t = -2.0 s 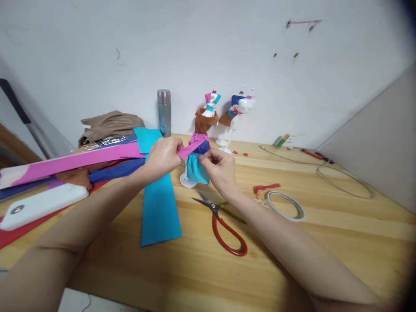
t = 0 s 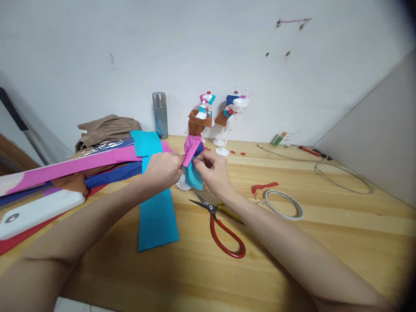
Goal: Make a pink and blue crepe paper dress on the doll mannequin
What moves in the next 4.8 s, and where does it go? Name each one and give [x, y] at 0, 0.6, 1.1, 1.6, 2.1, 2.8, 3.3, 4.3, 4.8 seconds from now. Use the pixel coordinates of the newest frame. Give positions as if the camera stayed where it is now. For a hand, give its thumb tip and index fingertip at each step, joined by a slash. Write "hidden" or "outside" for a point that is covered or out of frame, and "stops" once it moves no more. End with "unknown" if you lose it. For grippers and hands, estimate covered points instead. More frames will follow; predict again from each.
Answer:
left hand: [178, 164]/[176, 167] [184, 161]/[181, 165] [200, 178]/[194, 180] [200, 136]/[198, 129] [199, 134]/[196, 129] [196, 133]/[194, 129] [197, 137]/[199, 127] stops
right hand: [194, 160]/[197, 168] [197, 163]/[201, 170] [196, 166]/[198, 169] [194, 168]/[199, 169] [213, 149]/[211, 160] [201, 164]/[210, 165] [203, 163]/[215, 168] [203, 168]/[204, 167] [200, 170]/[203, 170]

